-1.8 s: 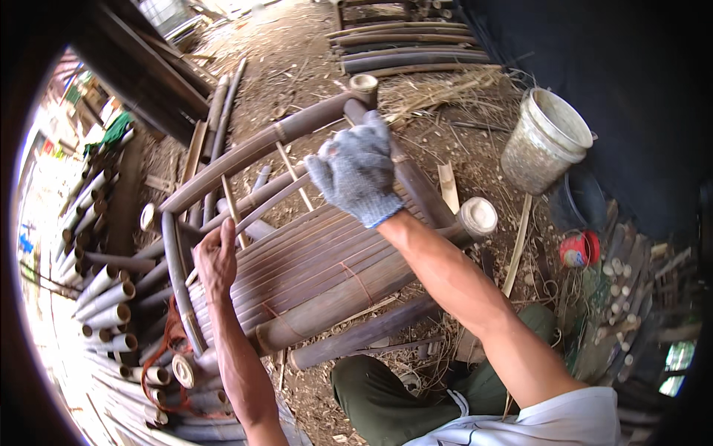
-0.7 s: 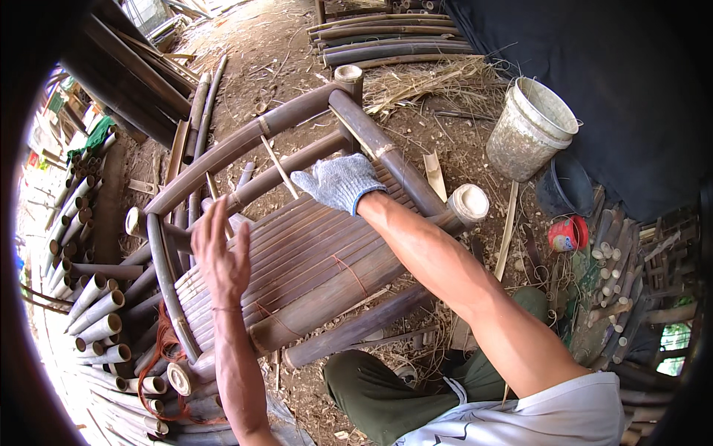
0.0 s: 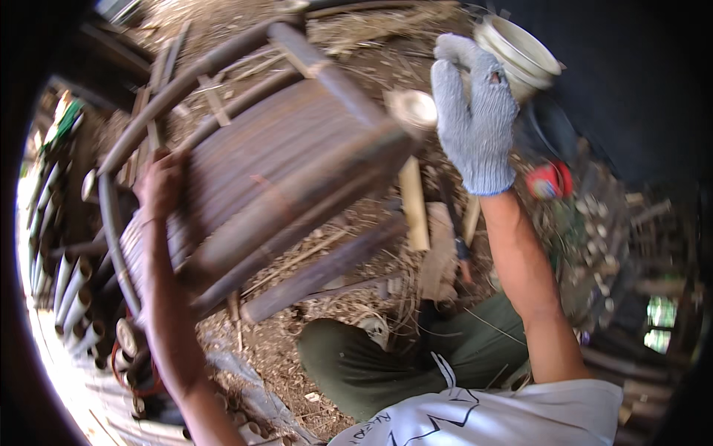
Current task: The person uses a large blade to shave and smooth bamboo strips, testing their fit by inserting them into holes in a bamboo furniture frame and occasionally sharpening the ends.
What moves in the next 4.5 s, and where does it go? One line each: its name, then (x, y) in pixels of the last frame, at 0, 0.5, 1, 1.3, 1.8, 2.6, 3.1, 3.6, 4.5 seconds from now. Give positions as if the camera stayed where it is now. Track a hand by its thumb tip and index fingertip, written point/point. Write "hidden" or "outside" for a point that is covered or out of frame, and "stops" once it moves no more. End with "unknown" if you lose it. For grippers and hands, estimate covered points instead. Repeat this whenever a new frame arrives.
bamboo furniture frame with slats: (251, 178) (247, 163) stops
machete with wooden handle: (455, 223) (442, 211) (562, 276) (542, 314) (544, 233) (595, 260) (590, 263) (584, 267) (579, 268)
long bamboo strip: (472, 217) (472, 217) (484, 187) (481, 191) (549, 214) (590, 257) (583, 294) (584, 298) (589, 268)
left hand: (183, 153)/(182, 155) (404, 216)/(413, 202) (465, 247)/(457, 243) (460, 249)/(455, 241) (490, 315)/(494, 298) (613, 253)/(616, 234) (592, 294)/(604, 288) (593, 299)/(603, 295) (670, 233)/(647, 206)
right hand: (438, 70)/(446, 51) (458, 258)/(467, 244) (554, 301)/(551, 298) (542, 335)/(540, 321) (542, 252)/(537, 247) (581, 329)/(591, 306) (588, 348)/(594, 326) (586, 350)/(588, 335) (587, 323)/(585, 323)

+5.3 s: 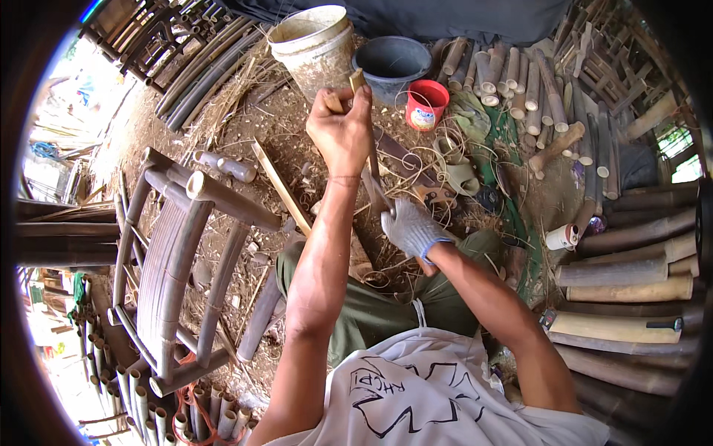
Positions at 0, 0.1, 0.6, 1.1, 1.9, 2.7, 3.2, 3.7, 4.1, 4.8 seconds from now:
machete with wooden handle: (379, 201) (387, 209) (410, 241) (373, 227) (343, 223) (315, 209) (337, 203) (482, 228) (384, 218) (320, 250)
long bamboo strip: (370, 151) (374, 154) (353, 173) (324, 220) (345, 224) (350, 229) (336, 258) (334, 211) (234, 240) (257, 276)
split brown bamboo offcut: hidden hidden (354, 147) (347, 166) stops
left hand: (368, 94)/(360, 107) (365, 89)/(357, 102) (272, 97)/(307, 101) (278, 212)/(303, 241) (316, 237)/(342, 245) (329, 249)/(346, 255) (300, 250)/(327, 261) (308, 164)/(319, 160) (295, 229)/(292, 224) (307, 246)/(305, 242)
right hand: (386, 214)/(396, 216) (393, 229)/(402, 226) (407, 256)/(418, 256) (410, 276)/(413, 266) (382, 257)/(386, 258) (369, 264)/(370, 259) (371, 240)/(379, 243) (477, 275)/(457, 275) (399, 241)/(399, 240) (351, 262)/(354, 261)

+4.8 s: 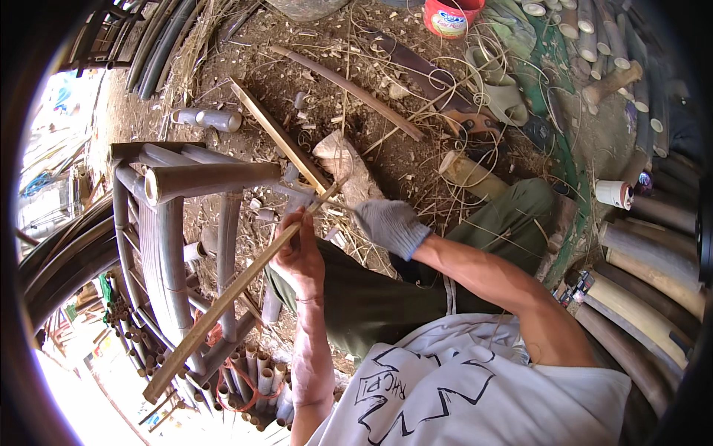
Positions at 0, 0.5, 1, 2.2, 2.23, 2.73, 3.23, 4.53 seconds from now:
machete with wooden handle: (329, 203) (432, 105) (326, 251) (310, 316) (302, 296) (317, 103) (290, 313) (329, 90)
long bamboo strip: (251, 273) (276, 60) (328, 197) (299, 276) (301, 276) (330, 279) (280, 270) (346, 276)
left hand: (307, 218)/(303, 212) (323, 134)/(316, 139) (355, 281)/(357, 256) (316, 332)/(324, 298) (317, 331)/(325, 299) (335, 363)/(339, 334) (278, 315)/(289, 275) (342, 358)/(349, 324)
right hand: (368, 214)/(372, 211) (446, 161)/(456, 142) (387, 274)/(408, 231) (349, 323)/(377, 294) (347, 318)/(374, 290) (369, 155)/(407, 138) (324, 327)/(344, 293) (379, 155)/(424, 136)

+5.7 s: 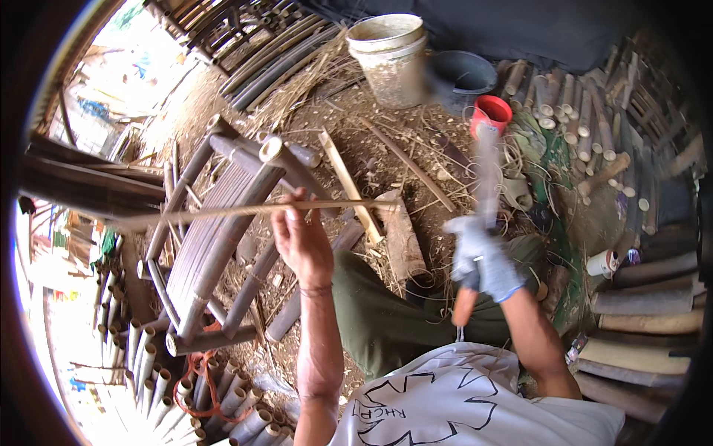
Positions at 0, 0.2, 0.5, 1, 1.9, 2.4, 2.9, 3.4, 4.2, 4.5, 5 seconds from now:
machete with wooden handle: (486, 206) (446, 182) (460, 144) (398, 239) (496, 113) (390, 260) (442, 152) (444, 156) (344, 247) (331, 151) (286, 118)
long bamboo strip: (262, 209) (377, 259) (416, 264) (407, 212) (429, 251) (402, 214) (417, 238) (416, 260) (347, 255) (329, 233) (257, 190)
left hand: (288, 214)/(288, 199) (393, 251)/(398, 237) (400, 291)/(419, 282) (398, 279)/(399, 263) (389, 345)/(388, 322) (391, 268)/(402, 251) (386, 309)/(395, 287) (382, 335)/(391, 314) (335, 295)/(352, 271) (310, 290)/(333, 272) (246, 262)/(268, 248)
right hand: (462, 226)/(452, 233) (418, 198)/(418, 221) (437, 165)/(437, 184) (421, 259)/(446, 248) (505, 133)/(507, 155) (417, 268)/(437, 252) (456, 190)/(472, 196) (463, 188)/(481, 189) (372, 262)/(388, 238) (343, 167)/(370, 159) (291, 89)/(311, 97)

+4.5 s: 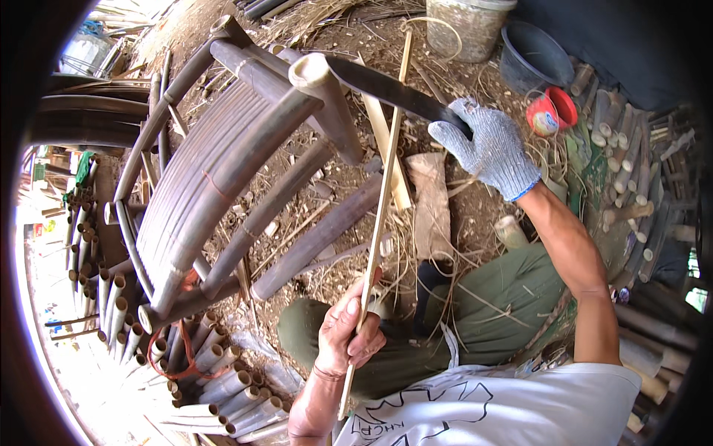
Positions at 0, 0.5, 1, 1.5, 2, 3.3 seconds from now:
machete with wooden handle: (407, 98) (352, 31) outside (431, 49) hidden hidden
long bamboo strip: (381, 217) (281, 136) (284, 153) (108, 270) (182, 166) (173, 159)
left hand: (349, 300)/(376, 270) (261, 269)/(291, 233) (267, 288)/(285, 252) (117, 294)/(131, 269) (172, 165)/(176, 167) (148, 178)/(149, 189)
right hand: (426, 129)/(455, 126) outside/(407, 12) outside/(357, 12) (428, 71)/(442, 76) (290, 92)/(271, 59) (196, 119)/(213, 121)

